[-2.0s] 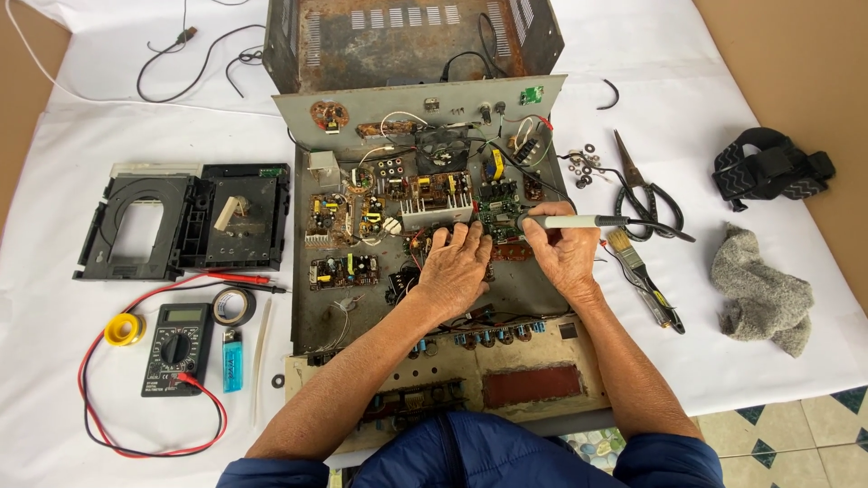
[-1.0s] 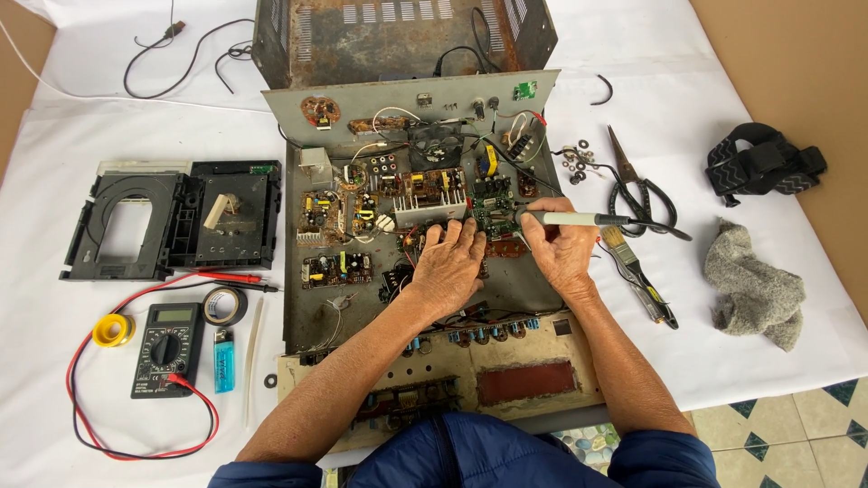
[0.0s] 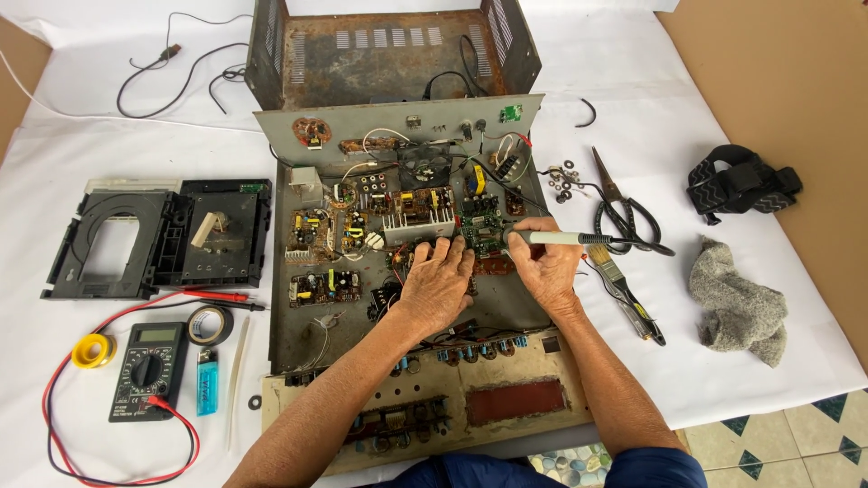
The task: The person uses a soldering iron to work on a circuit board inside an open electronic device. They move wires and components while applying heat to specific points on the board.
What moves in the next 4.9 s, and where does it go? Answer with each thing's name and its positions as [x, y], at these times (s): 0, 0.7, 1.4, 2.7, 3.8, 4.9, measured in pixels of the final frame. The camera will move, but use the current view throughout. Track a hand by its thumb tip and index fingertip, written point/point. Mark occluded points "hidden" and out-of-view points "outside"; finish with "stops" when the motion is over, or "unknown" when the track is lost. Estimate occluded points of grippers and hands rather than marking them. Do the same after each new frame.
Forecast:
white-handled soldering iron: [552, 237] [551, 238] [544, 243] [514, 210] [479, 189] [515, 199]
right hand: [511, 233]/[515, 230] [511, 233]/[515, 231] [502, 238]/[508, 236] [486, 214]/[493, 211] [459, 203]/[480, 205] [490, 212]/[495, 209]

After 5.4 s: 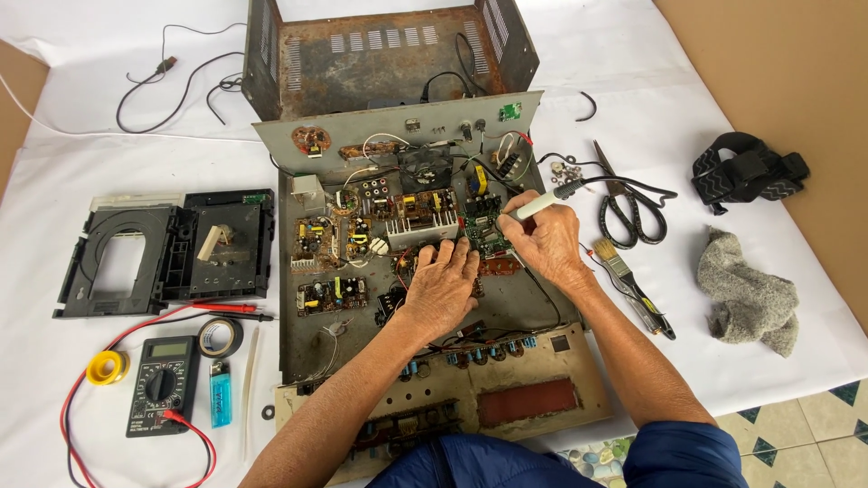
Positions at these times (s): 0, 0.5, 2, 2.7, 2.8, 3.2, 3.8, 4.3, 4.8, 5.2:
white-handled soldering iron: [533, 207] [535, 224] [500, 204] [503, 199] [503, 199] [518, 200] [529, 205] [533, 211] [537, 204] [517, 200]
right hand: [499, 216]/[505, 212] [501, 228]/[505, 222] [478, 212]/[489, 210] [480, 209]/[490, 204] [480, 209]/[489, 204] [491, 210]/[499, 205] [494, 210]/[499, 204] [499, 212]/[503, 207] [499, 205]/[503, 200] [487, 206]/[493, 203]

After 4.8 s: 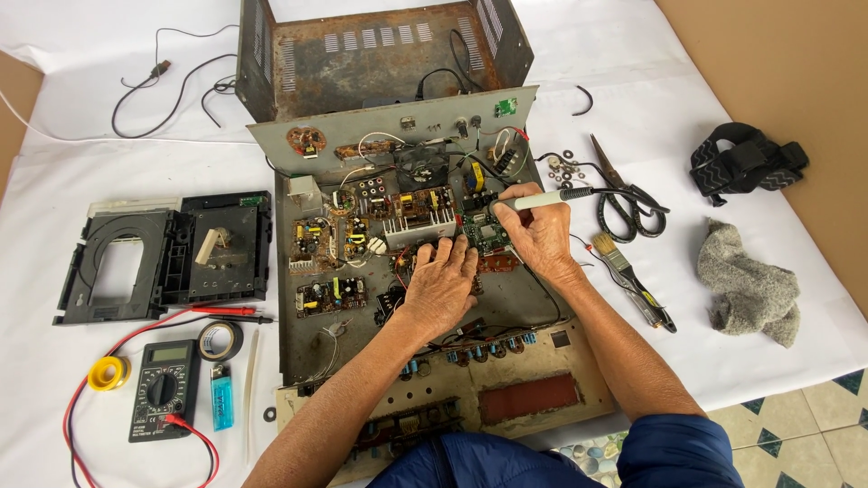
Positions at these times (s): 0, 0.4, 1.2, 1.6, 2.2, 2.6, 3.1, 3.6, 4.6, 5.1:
white-handled soldering iron: [536, 201] [516, 197] [540, 187] [569, 221] [560, 230] [554, 231] [549, 234] [545, 240] [552, 242] [558, 240]
right hand: [498, 202]/[501, 197] [486, 204]/[491, 200] [505, 193]/[507, 193] [524, 224]/[526, 216] [512, 238]/[517, 227] [509, 238]/[514, 232] [507, 238]/[511, 233] [507, 245]/[514, 238] [513, 244]/[518, 239] [518, 240]/[522, 236]

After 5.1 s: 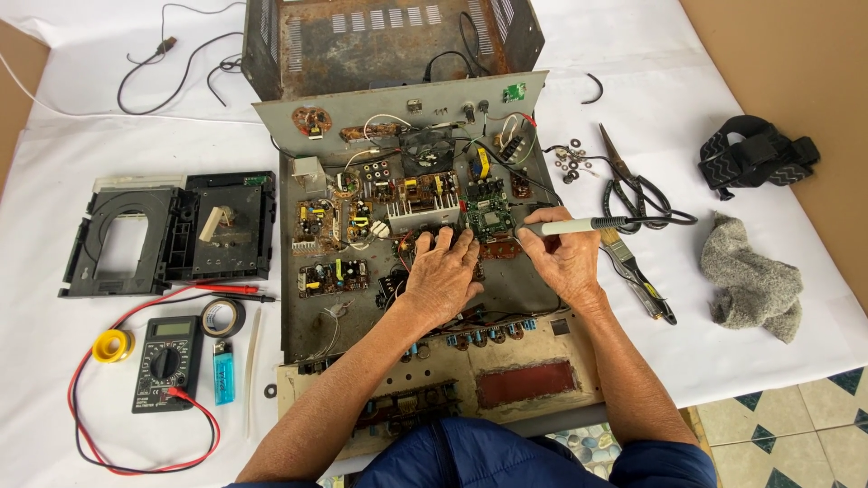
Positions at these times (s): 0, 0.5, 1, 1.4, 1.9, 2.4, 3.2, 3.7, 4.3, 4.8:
white-handled soldering iron: [564, 226] [566, 225] [571, 225] [573, 223] [569, 222] [557, 231] [572, 231] [594, 223] [572, 228] [568, 228]
right hand: [523, 226]/[528, 222] [525, 229]/[530, 226] [528, 224]/[533, 222] [532, 223]/[537, 222] [525, 222]/[531, 219] [516, 229]/[522, 224] [527, 229]/[533, 225] [542, 219]/[548, 218] [530, 229]/[534, 227] [527, 229]/[533, 226]

